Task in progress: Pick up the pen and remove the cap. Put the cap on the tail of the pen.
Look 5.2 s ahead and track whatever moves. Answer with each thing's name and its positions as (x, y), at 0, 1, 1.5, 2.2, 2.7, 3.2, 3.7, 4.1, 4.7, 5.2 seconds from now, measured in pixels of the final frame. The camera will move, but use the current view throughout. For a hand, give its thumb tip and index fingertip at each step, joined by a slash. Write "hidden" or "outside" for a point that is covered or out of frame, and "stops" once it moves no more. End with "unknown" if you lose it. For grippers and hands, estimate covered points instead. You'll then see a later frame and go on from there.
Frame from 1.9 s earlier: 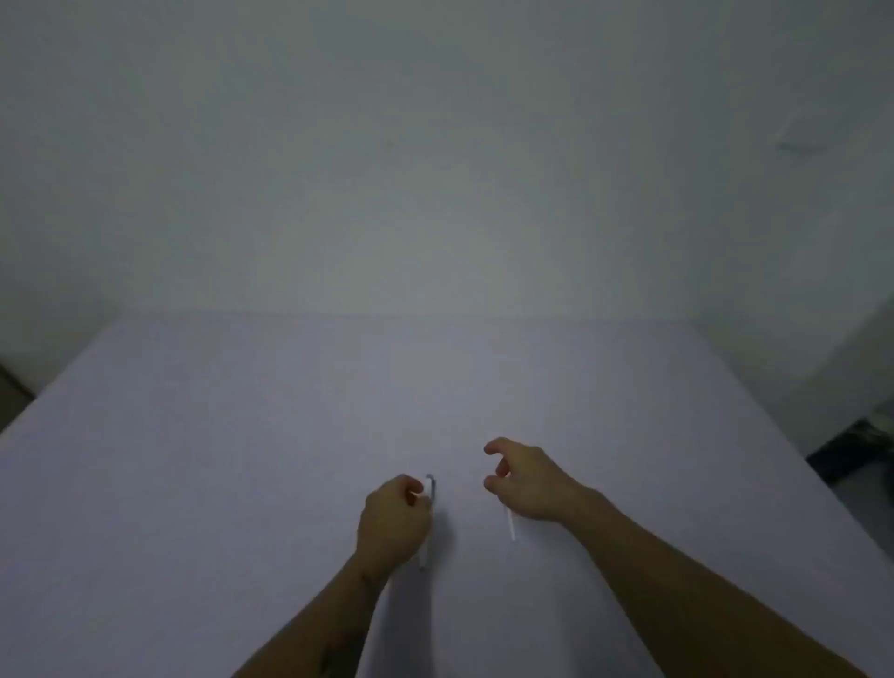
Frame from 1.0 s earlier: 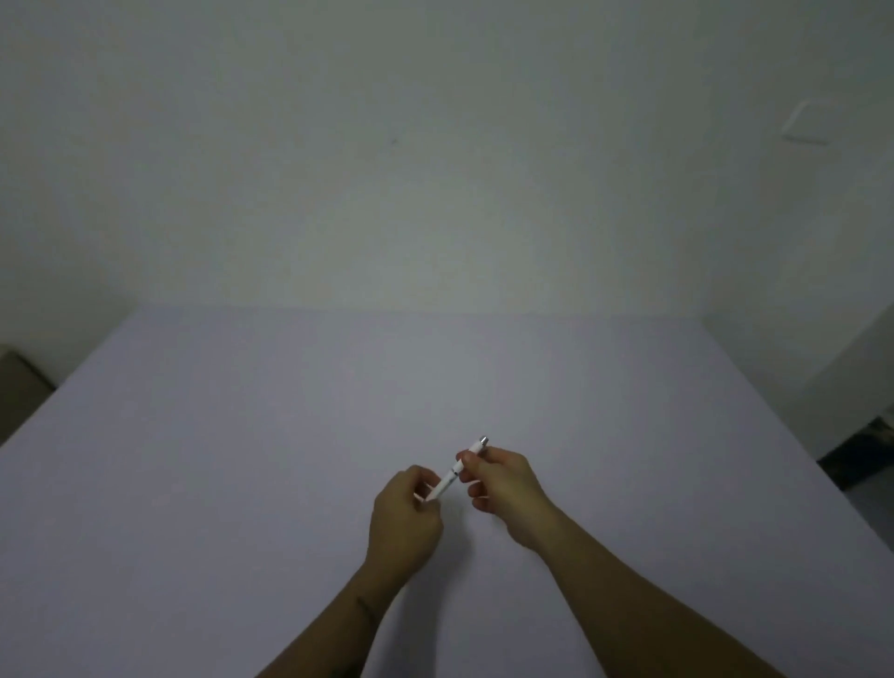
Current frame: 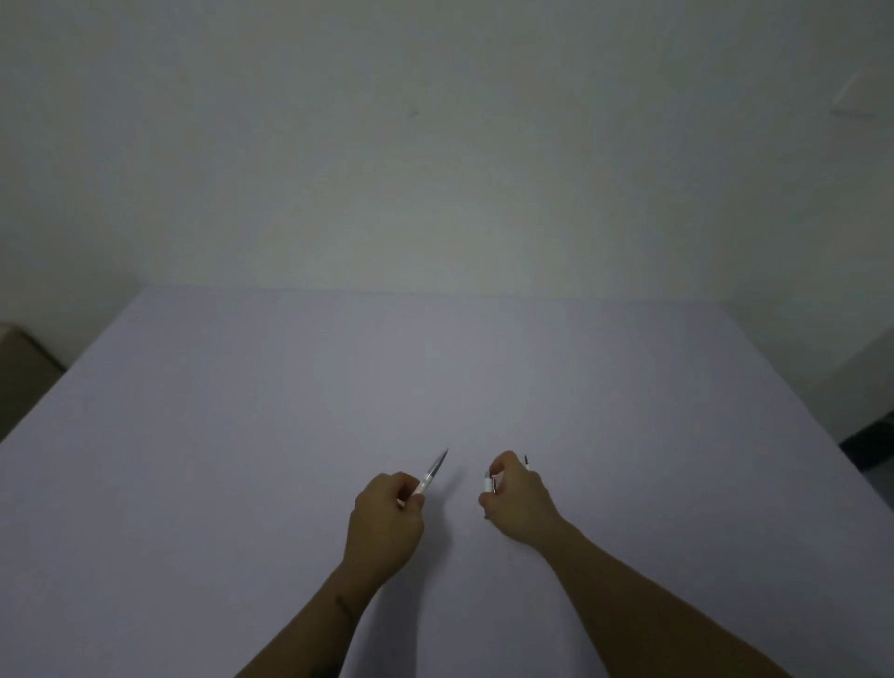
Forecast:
white pen barrel: (420, 488) (441, 482) (448, 468) (442, 471) (442, 469) (436, 471) (438, 472) (432, 464) stops
white pen cap: (489, 488) (485, 523) stops
silver pen tip section: (437, 464) (459, 460) (464, 449) (460, 454) (460, 449) (455, 452) (461, 450) (458, 442) stops
left hand: (418, 491)/(422, 492) (439, 493)/(439, 490) (438, 476)/(446, 476) (432, 476)/(441, 479) (431, 474)/(441, 473) (425, 477)/(434, 476) (433, 478)/(437, 470) (428, 471)/(434, 460) (425, 467)/(432, 455) (421, 468)/(429, 456)
right hand: (484, 497)/(489, 481) (461, 459)/(452, 466) (472, 447)/(457, 447) (460, 445)/(454, 451) (459, 442)/(451, 447) (463, 446)/(456, 450) (470, 453)/(453, 447) (463, 445)/(450, 441) (460, 447)/(448, 433) (456, 444)/(445, 435)

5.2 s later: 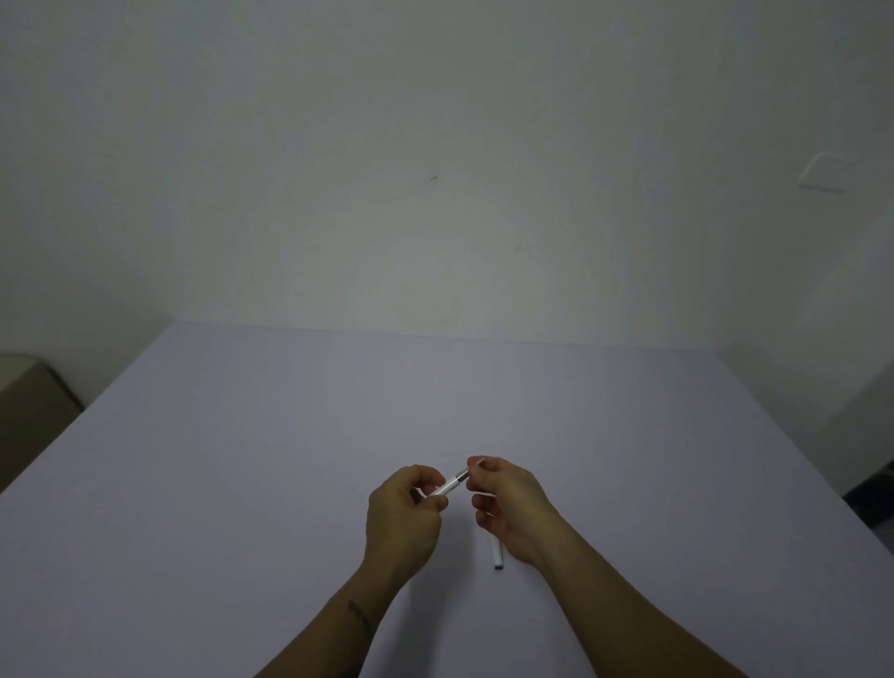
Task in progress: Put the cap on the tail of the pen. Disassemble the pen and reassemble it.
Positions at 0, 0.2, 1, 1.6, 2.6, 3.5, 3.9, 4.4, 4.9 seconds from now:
white pen barrel: (446, 488) (448, 487) (444, 492) (444, 493) (443, 499) (446, 501) (459, 514) (466, 543) (469, 546)
silver pen tip section: (467, 472) (472, 470) (468, 474) (467, 476) (464, 483) (494, 458) (526, 502) (520, 551) (522, 553)
clear refill with dark ink: hidden hidden hidden hidden hidden (466, 478) (470, 487) (473, 518) (477, 521)
left hand: (438, 498)/(446, 485) (439, 498)/(448, 486) (434, 502)/(441, 490) (435, 503)/(443, 492) (433, 508)/(442, 496) (435, 504)/(448, 503) (451, 519)/(456, 517) (462, 551)/(463, 553) (466, 554)/(467, 558)
right hand: (471, 475)/(460, 466) (476, 476)/(462, 467) (469, 483)/(455, 471) (466, 482)/(454, 471) (470, 483)/(456, 483) (497, 467)/(482, 456) (529, 501)/(518, 506) (524, 563)/(525, 555) (531, 557)/(521, 545)

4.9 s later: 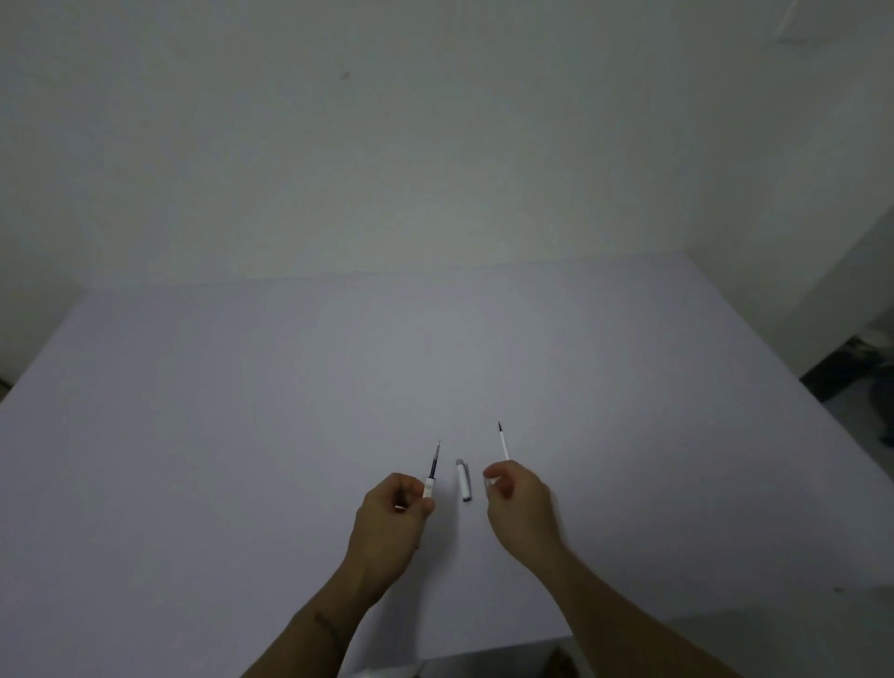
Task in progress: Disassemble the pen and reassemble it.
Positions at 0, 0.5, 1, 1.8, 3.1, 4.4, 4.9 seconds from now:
white pen barrel: (427, 489) (466, 480) (472, 463) (476, 449) (462, 467) (417, 481) (411, 501)
silver pen tip section: (487, 485) (489, 487) (489, 487) (489, 487) (489, 487) (489, 487) (468, 448)
clear refill with dark ink: (434, 463) (489, 448) (547, 463) hidden hidden (534, 455) (534, 455)
white refill with black tip: (504, 446) (504, 446) (504, 446) (504, 446) (488, 426) (421, 458) (418, 477)
left hand: (425, 498)/(427, 501) (466, 485)/(463, 490) (470, 467)/(471, 473) (473, 456)/(474, 461) (457, 474)/(456, 477) (415, 489)/(414, 493) (409, 508)/(407, 514)
right hand: (495, 488)/(484, 478) (491, 431)/(484, 435) (532, 438)/(528, 440) (511, 427)/(517, 433) (491, 419)/(496, 427) (489, 480)/(493, 469) (468, 460)/(461, 453)

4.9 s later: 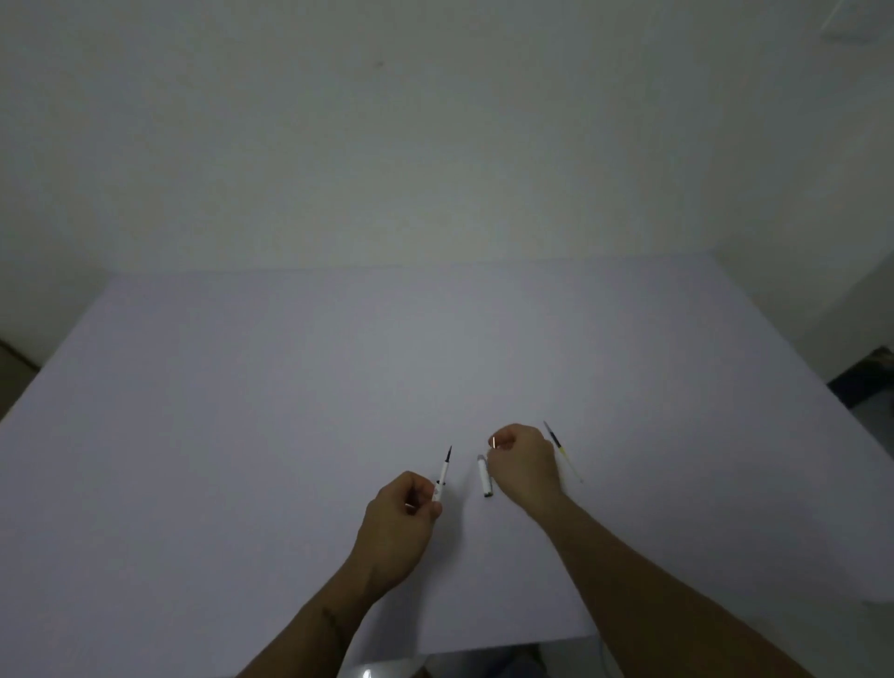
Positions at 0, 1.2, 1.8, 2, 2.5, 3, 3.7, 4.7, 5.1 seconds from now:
white pen barrel: (437, 493) (432, 486) (439, 486) (439, 485) (443, 470) stops
silver pen tip section: (493, 443) (450, 468) (458, 462) (458, 461) (462, 444) stops
left hand: (434, 500)/(434, 506) (424, 488)/(430, 491) (430, 490)/(436, 492) (430, 487)/(437, 490) (431, 474)/(440, 477) (427, 465)/(435, 470) (428, 477)/(431, 477) stops
right hand: (493, 455)/(486, 447) (446, 456)/(451, 472) (450, 465)/(452, 466) (459, 473)/(444, 463) (454, 455)/(451, 457) (453, 452)/(441, 438) (452, 462)/(439, 455) (448, 454)/(446, 460) (456, 455)/(442, 453)

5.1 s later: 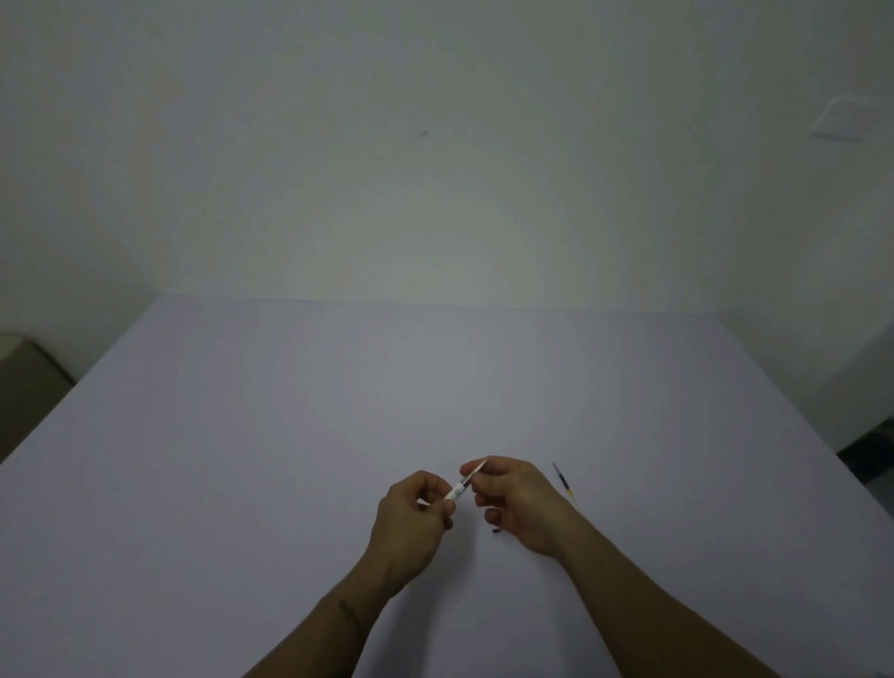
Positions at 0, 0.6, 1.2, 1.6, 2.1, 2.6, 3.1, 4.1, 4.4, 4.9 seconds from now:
white pen barrel: (454, 493) (456, 492) (456, 493) (458, 498) (454, 496) (461, 501) (467, 498) (446, 520) (432, 531) (425, 523)
white pen cap: (496, 528) (496, 528) (496, 528) (496, 528) (496, 528) (496, 528) (496, 528) (496, 528) (493, 492) (487, 467)
silver pen tip section: (474, 472) (474, 472) (476, 472) (475, 478) (472, 475) (481, 481) (486, 479) (459, 498) (447, 510) (440, 501)
left hand: (445, 497)/(452, 498) (445, 498)/(451, 498) (445, 497)/(452, 498) (449, 504)/(454, 503) (445, 504)/(451, 499) (452, 508)/(457, 503) (457, 507)/(464, 502) (440, 527)/(446, 529) (427, 539)/(432, 541) (421, 529)/(427, 531)
right hand: (471, 482)/(458, 479) (472, 483)/(461, 482) (463, 477)/(458, 482) (466, 480)/(469, 489) (465, 482)/(456, 479) (467, 481)/(471, 493) (478, 486)/(471, 487) (503, 511)/(504, 497) (488, 513)/(494, 496) (484, 479)/(483, 469)

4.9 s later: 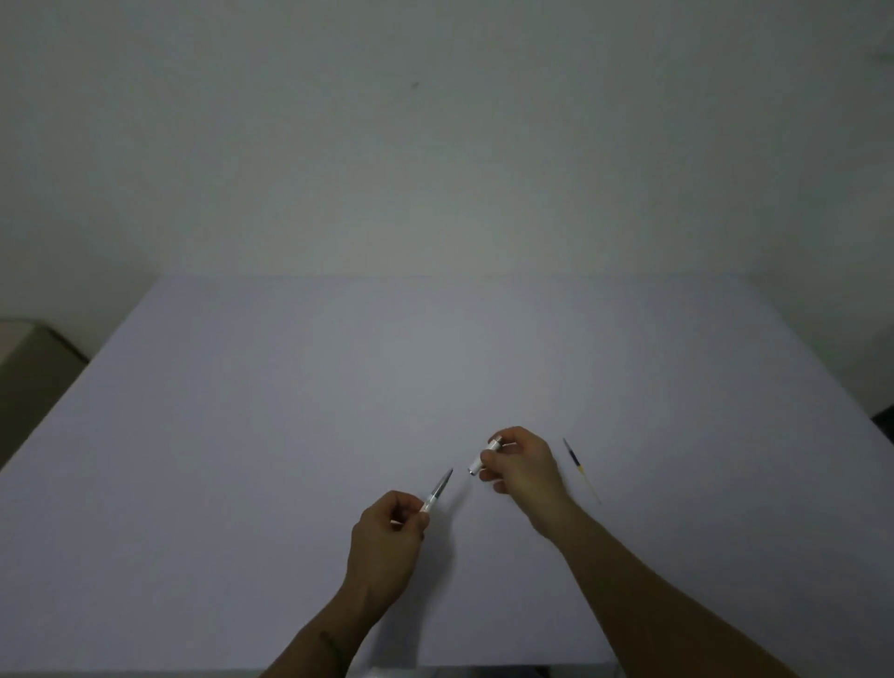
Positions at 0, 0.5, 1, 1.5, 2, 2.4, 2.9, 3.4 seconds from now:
white pen barrel: (426, 507) (441, 493) (450, 484) (450, 467) (467, 490) (486, 484) (535, 504) (538, 511)
white pen cap: (485, 456) (486, 442) (476, 453) (475, 436) (499, 441) (505, 432) (526, 444) (522, 452)
silver pen tip section: (441, 485) (457, 472) (460, 474) hidden hidden hidden hidden hidden
left hand: (422, 514)/(428, 516) (438, 499)/(441, 500) (442, 492)/(449, 494) (442, 476)/(449, 477) (464, 505)/(466, 497) (484, 501)/(482, 500) (492, 495)/(493, 482) (499, 507)/(486, 469)
right hand: (487, 461)/(487, 451) (490, 443)/(489, 436) (475, 455)/(469, 451) (474, 439)/(465, 438) (487, 457)/(489, 442) (497, 456)/(497, 450) (523, 464)/(528, 441) (523, 470)/(529, 449)

